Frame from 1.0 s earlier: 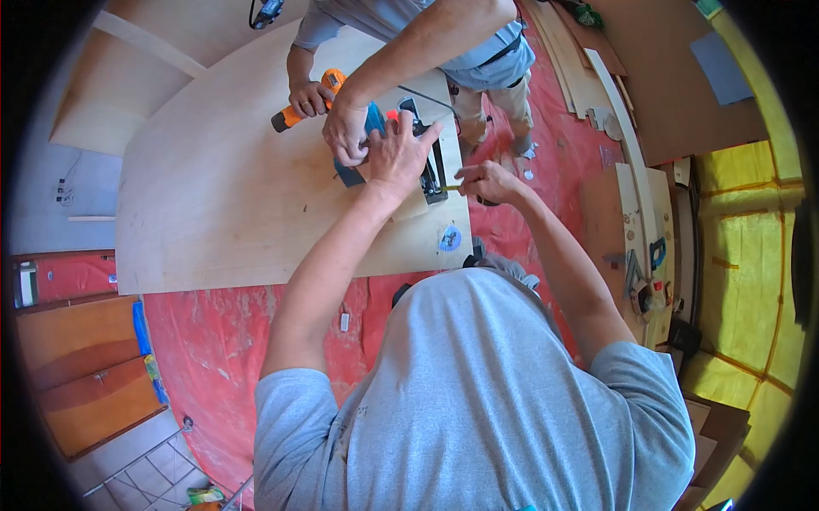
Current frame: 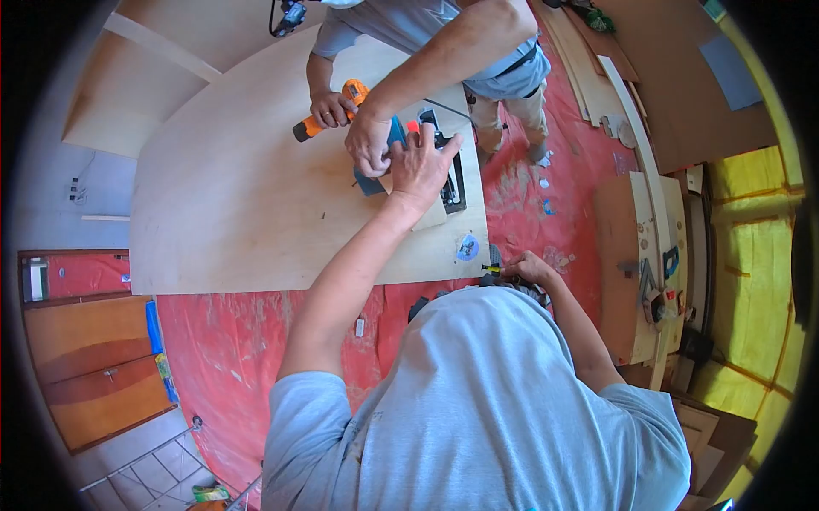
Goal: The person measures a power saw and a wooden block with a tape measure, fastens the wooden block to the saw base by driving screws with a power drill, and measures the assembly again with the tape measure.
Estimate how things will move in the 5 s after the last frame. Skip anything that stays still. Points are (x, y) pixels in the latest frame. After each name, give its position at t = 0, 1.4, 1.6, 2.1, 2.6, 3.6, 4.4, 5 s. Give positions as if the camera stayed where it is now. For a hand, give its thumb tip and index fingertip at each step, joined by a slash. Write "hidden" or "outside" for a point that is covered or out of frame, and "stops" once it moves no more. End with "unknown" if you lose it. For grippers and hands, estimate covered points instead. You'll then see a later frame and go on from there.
right hand: (504, 272)/(502, 273) (497, 267)/(498, 268) (496, 266)/(496, 268) (495, 265)/(494, 267) (494, 265)/(493, 266) (493, 263)/(494, 265) (468, 249)/(473, 252) (451, 221)/(486, 184)

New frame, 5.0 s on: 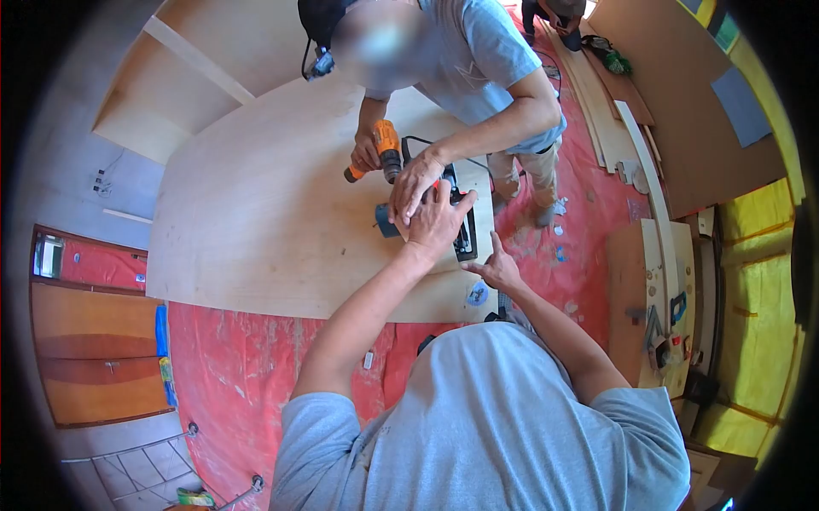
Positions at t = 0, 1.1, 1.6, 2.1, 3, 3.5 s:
right hand: (463, 268)/(498, 234) (443, 258)/(478, 242) stops

